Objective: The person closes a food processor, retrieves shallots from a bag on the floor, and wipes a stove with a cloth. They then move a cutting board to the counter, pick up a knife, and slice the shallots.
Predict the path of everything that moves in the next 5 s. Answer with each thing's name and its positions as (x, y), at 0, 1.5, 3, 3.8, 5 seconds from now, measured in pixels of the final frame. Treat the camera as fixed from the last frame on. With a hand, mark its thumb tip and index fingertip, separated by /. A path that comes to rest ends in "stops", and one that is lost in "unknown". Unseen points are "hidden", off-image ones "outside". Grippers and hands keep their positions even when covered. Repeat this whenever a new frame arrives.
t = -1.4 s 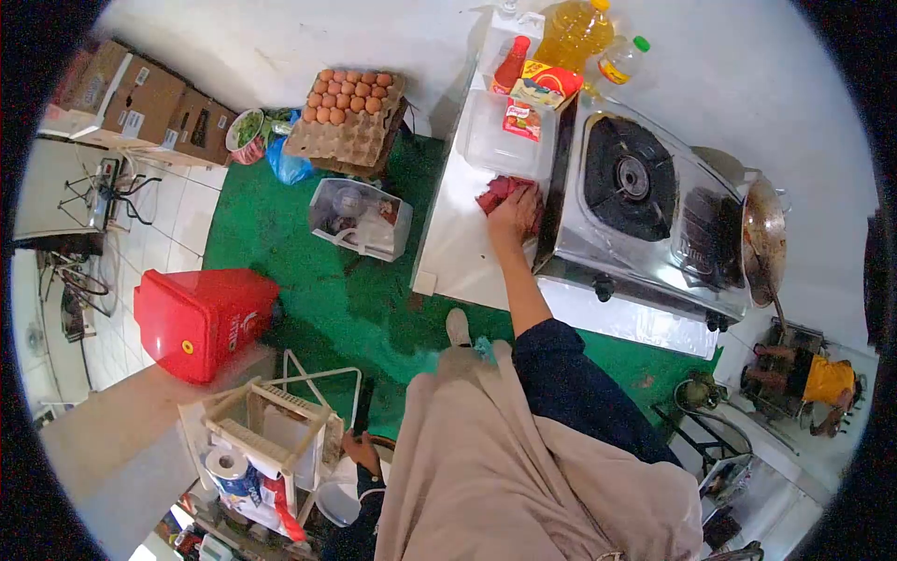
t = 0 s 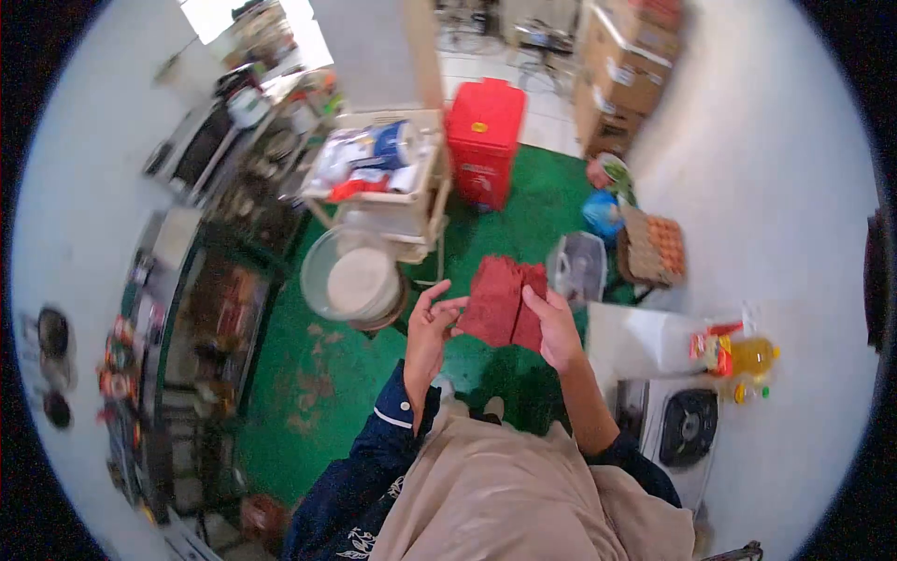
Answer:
red cloth: (502, 302) (185, 262) (171, 131) stops
left hand: (454, 306)/(450, 285) (185, 291)/(194, 291) (153, 231)/(158, 234) (148, 331)/(153, 334) (148, 342)/(149, 341)
right hand: (525, 289)/(510, 278) (193, 251)/(200, 235) (177, 135)/(174, 133) (149, 250)/(149, 251) (171, 264)/(168, 251)

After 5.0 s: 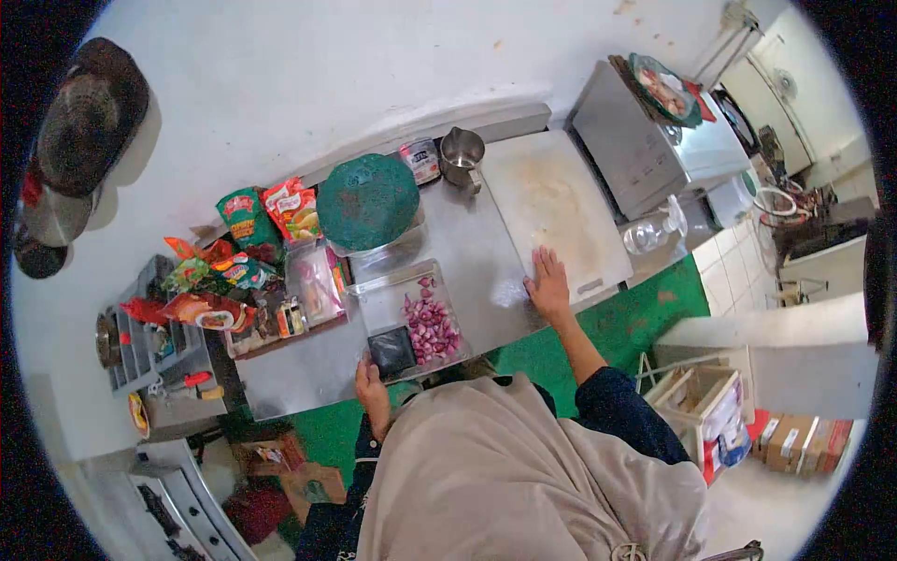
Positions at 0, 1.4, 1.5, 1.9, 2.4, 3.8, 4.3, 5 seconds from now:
white cutting board: (555, 217) (579, 307) (587, 318) (613, 337) (561, 287) (541, 255) stops
left hand: (373, 366)/(368, 353) (361, 371)/(359, 361) (361, 370)/(357, 360) (363, 367)/(340, 355) (549, 338)/(539, 312) (562, 310)/(541, 271) (489, 371)/(464, 356) (296, 472)/(284, 466)
right hand: (528, 280)/(541, 252) (626, 379)/(621, 380) (637, 389)/(633, 389) (700, 381)/(698, 376) (644, 267)/(640, 266) (582, 264)/(587, 236) (535, 300)/(524, 287) (351, 341)/(352, 333)

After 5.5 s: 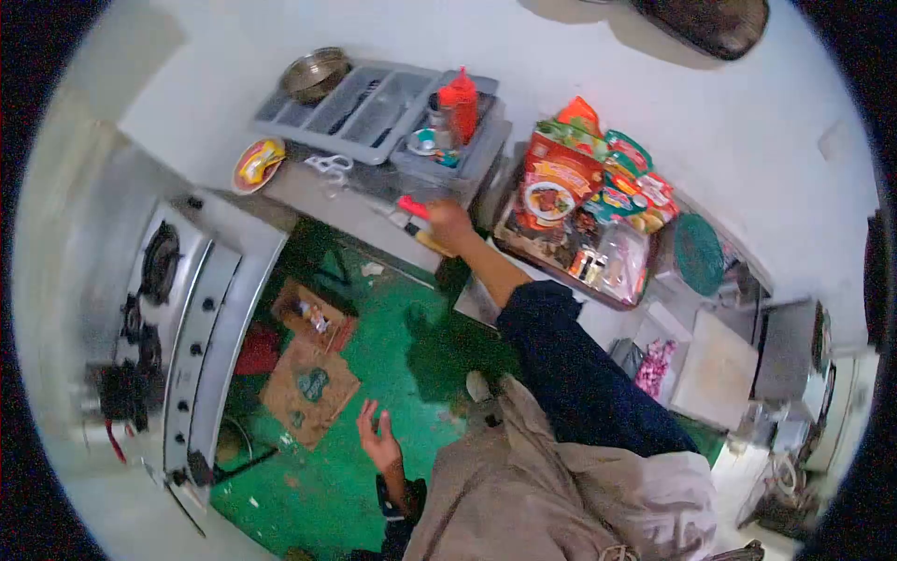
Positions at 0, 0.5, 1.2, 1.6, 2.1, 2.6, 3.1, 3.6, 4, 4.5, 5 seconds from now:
red-handled knife: (397, 201) (539, 332) (700, 458) (724, 446) (714, 418) (697, 401) (696, 403) (695, 400) (695, 403) (693, 397) (692, 404)
peeled shallot: hidden hidden (664, 347) (699, 373) (710, 384) stops
left hand: (386, 413)/(377, 403) (444, 367)/(439, 354) (661, 352)/(663, 346) (703, 374)/(703, 370) (713, 387)/(711, 382) (709, 383)/(708, 381) stops
right hand: (419, 232)/(426, 209) (556, 362)/(565, 348) (683, 473)/(689, 468) (716, 452)/(716, 450) (712, 429)/(719, 419) (694, 430)/(710, 407) (695, 430)/(710, 407) (694, 427)/(708, 403) (695, 430)/(709, 407) (693, 425)/(706, 401) (692, 432)/(706, 408)

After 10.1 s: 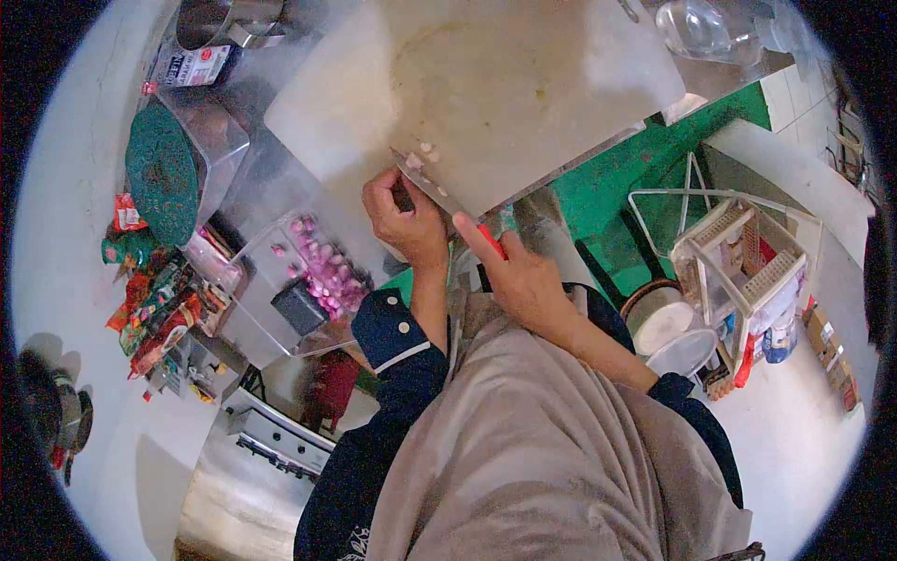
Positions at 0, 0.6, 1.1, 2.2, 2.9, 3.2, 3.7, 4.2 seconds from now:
red-handled knife: (453, 209) (465, 207) (450, 204) (465, 209) (448, 195) (458, 199) (453, 208) (440, 193)
right hand: (495, 265)/(462, 219) (497, 261)/(476, 211) (497, 264)/(462, 215) (496, 261)/(479, 213) (494, 254)/(459, 204) (496, 253)/(473, 204) (496, 266)/(466, 216) (486, 249)/(453, 202)

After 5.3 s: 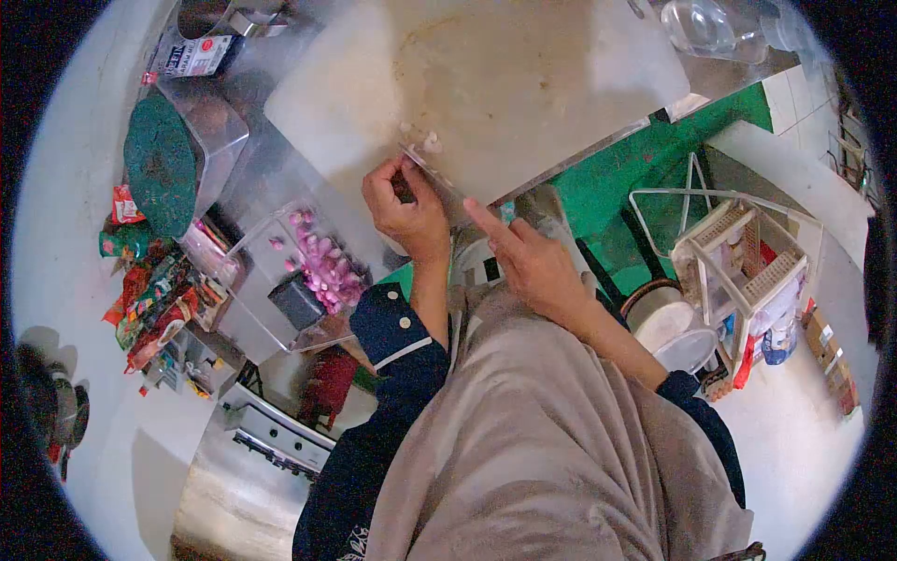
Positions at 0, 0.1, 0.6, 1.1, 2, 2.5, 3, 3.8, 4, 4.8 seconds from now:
red-handled knife: (460, 198) (461, 196) (475, 194) (461, 203) (452, 193) (453, 203) (436, 182) (454, 203) (451, 201) (463, 190)
right hand: (498, 249)/(475, 202) (499, 247)/(475, 200) (507, 244)/(488, 196) (501, 254)/(476, 210) (492, 251)/(464, 197) (491, 252)/(468, 208) (481, 242)/(450, 190) (490, 254)/(469, 209) (490, 254)/(465, 208) (491, 242)/(475, 194)

